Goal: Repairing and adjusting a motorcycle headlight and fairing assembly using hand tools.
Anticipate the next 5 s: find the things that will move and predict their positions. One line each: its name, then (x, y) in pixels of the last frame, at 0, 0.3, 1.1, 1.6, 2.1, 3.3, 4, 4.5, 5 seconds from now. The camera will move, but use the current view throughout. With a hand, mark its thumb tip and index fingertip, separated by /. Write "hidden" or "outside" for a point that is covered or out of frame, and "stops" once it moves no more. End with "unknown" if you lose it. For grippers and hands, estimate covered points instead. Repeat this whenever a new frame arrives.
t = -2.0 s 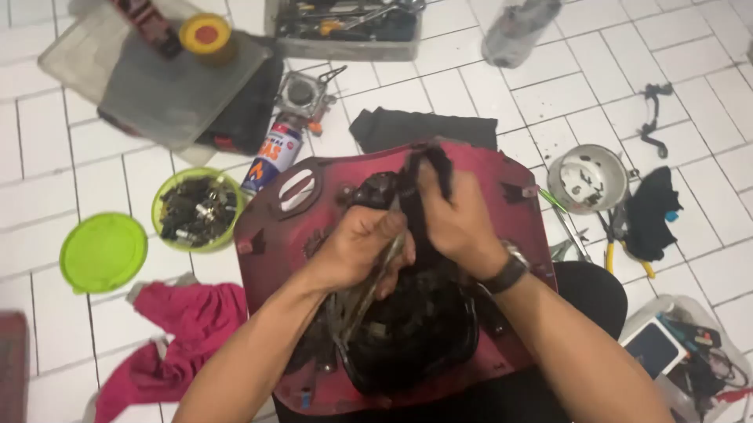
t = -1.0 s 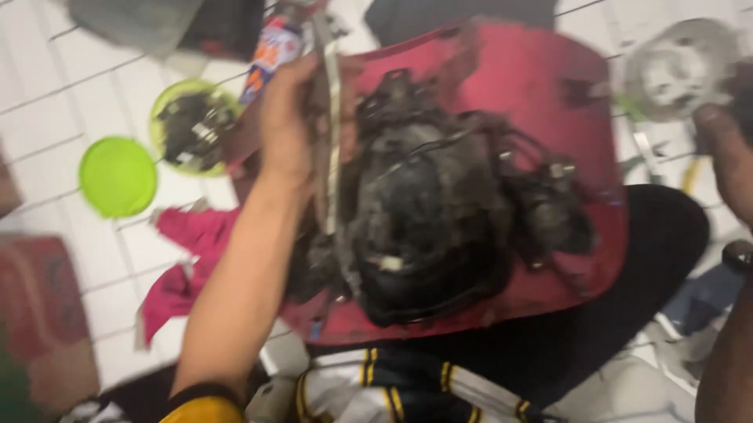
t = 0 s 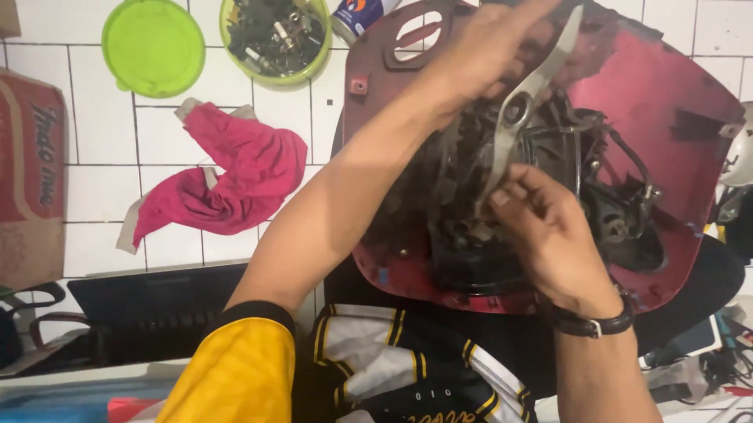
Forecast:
silver metal bracket: (524, 108) (570, 111) (617, 88) (690, 49) (593, 110) (457, 207) (475, 204) (488, 200) (492, 197)
left hand: outside/(575, 32) (567, 6)/(556, 45) (582, 16)/(618, 40) (602, 125)/(635, 71) outside outside (485, 13)/outside (422, 67)/(393, 35) (395, 111)/(401, 54)
right hand: (496, 197)/(488, 184) (588, 190)/(568, 170) (674, 116)/(656, 94) (729, 57)/(707, 30) (576, 143)/(571, 107) (447, 225)/(457, 196) (475, 210)/(460, 197) (492, 206)/(478, 188) (495, 205)/(483, 182)

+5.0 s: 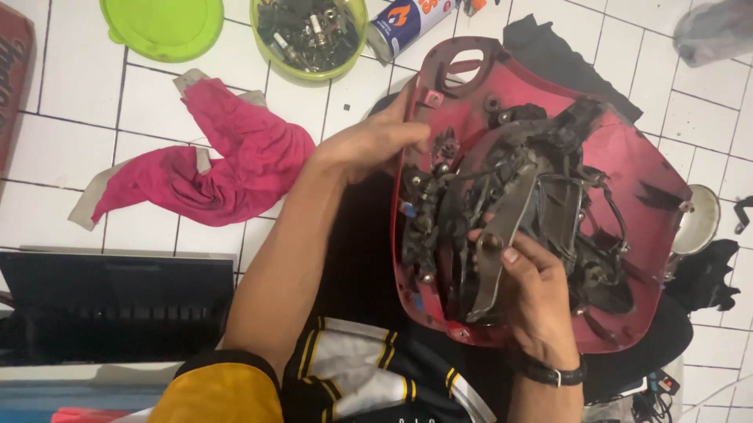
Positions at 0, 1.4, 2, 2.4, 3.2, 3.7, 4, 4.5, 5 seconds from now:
red fairing with headlight assembly: (535, 206) (532, 206) (515, 193) (527, 190) (547, 191) (551, 189) (545, 186) stops
silver metal bracket: (500, 239) (474, 252) (463, 222) (469, 224) (476, 193) (477, 191) (470, 194) (470, 198) (465, 207)
left hand: (426, 140)/(433, 82) (427, 140)/(432, 74) (442, 133)/(439, 64) (453, 133)/(432, 52) (445, 146)/(440, 65) (438, 141)/(445, 65) (438, 141)/(443, 63) (434, 142)/(443, 64) (432, 141)/(441, 70)
right hand: (505, 248)/(491, 222) (478, 283)/(486, 244) (460, 254)/(480, 218) (460, 252)/(494, 213) (463, 240)/(483, 189) (460, 240)/(484, 189) (458, 239)/(480, 191) (457, 235)/(475, 187) (463, 220)/(477, 190)

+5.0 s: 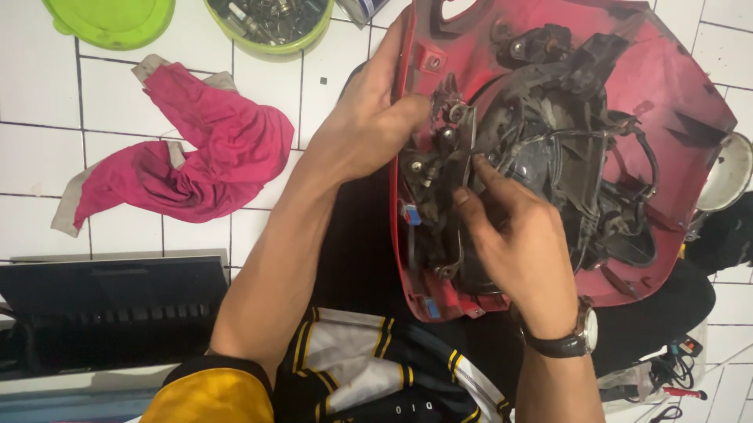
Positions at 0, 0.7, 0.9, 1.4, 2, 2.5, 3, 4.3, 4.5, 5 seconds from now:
red fairing with headlight assembly: (553, 153) (569, 170) (569, 178) (555, 166) (564, 182) (560, 189) (525, 183) (537, 213) (534, 215) (556, 210)
silver metal bracket: (462, 182) (479, 207) (479, 207) (479, 207) (479, 207) (494, 162) (554, 50) (540, 93) (534, 93) (537, 103)
left hand: (420, 105)/(427, 11) (421, 103)/(438, 15) (416, 103)/(431, 24) (402, 77)/(412, 43) (373, 273)/(377, 220) (437, 221)/(412, 189) (452, 44)/outside (498, 41)/outside (497, 47)/(518, 4) (462, 104)/(508, 11)

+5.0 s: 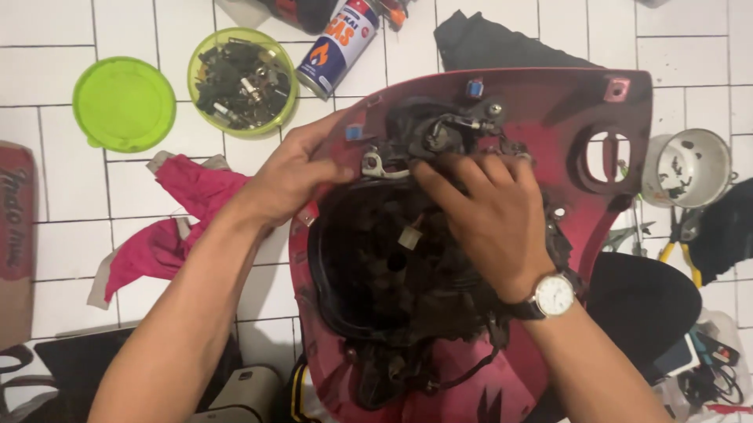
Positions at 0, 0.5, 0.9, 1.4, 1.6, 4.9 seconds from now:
red fairing with headlight assembly: (441, 247) (442, 247) (437, 244) (435, 239) (432, 241) (414, 239)
silver metal bracket: (398, 172) (394, 180) (402, 176) (427, 168) (427, 165) (404, 127)
long screwdriver: (639, 229) (639, 229) hidden hidden hidden (239, 84)
left hand: (351, 180)/(373, 110) (360, 170)/(371, 117) (361, 168)/(373, 117) (362, 173)/(372, 116) (363, 168)/(373, 118) (379, 138)/(391, 98)
right hand: (451, 200)/(418, 161) (449, 208)/(416, 167) (447, 200)/(434, 162) (507, 119)/(488, 88) (490, 114)/(485, 93) outside

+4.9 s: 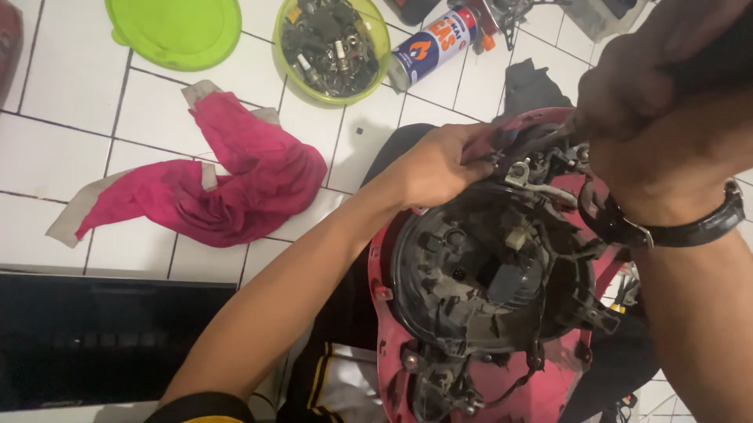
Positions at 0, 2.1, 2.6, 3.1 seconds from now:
red fairing with headlight assembly: (488, 276) (500, 270) stops
long screwdriver: (565, 129) (565, 116) (554, 126) (545, 133)
left hand: (486, 174)/(503, 140) (479, 156)/(504, 125) (488, 154)/(510, 133) (481, 151)/(506, 122)
right hand: outside/(734, 86) (557, 96)/(532, 61) unknown

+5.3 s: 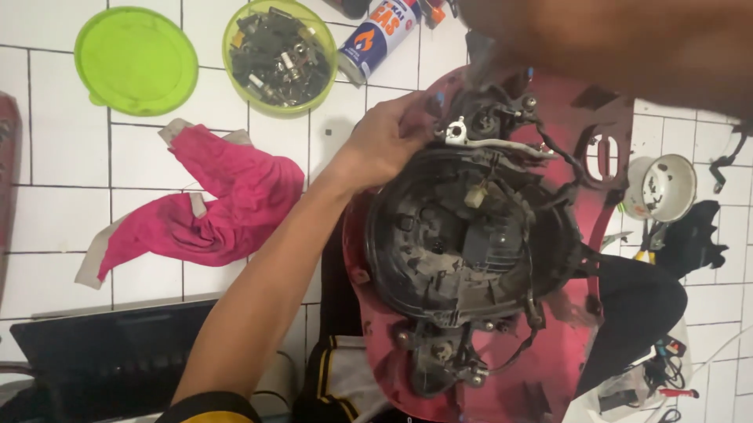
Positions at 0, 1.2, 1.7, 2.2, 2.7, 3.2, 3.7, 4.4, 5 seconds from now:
red fairing with headlight assembly: (476, 241) (485, 247) (486, 252) (496, 250) (495, 242) (494, 241) (483, 238) (475, 233) (469, 225)
silver metal bracket: (498, 143) (514, 140) (490, 140) (495, 142) (498, 144) (497, 148) (490, 146) (485, 138) (475, 135)
long screwdriver: hidden hidden (588, 185) (585, 185) (686, 197) (686, 197) hidden hidden hidden
left hand: (429, 135)/(443, 105) (439, 140)/(430, 71) (403, 140)/(411, 122) (415, 140)/(413, 125) (425, 139)/(425, 123) (427, 140)/(424, 118) (414, 143)/(417, 122) (416, 132)/(405, 121) (363, 85)/(366, 87)

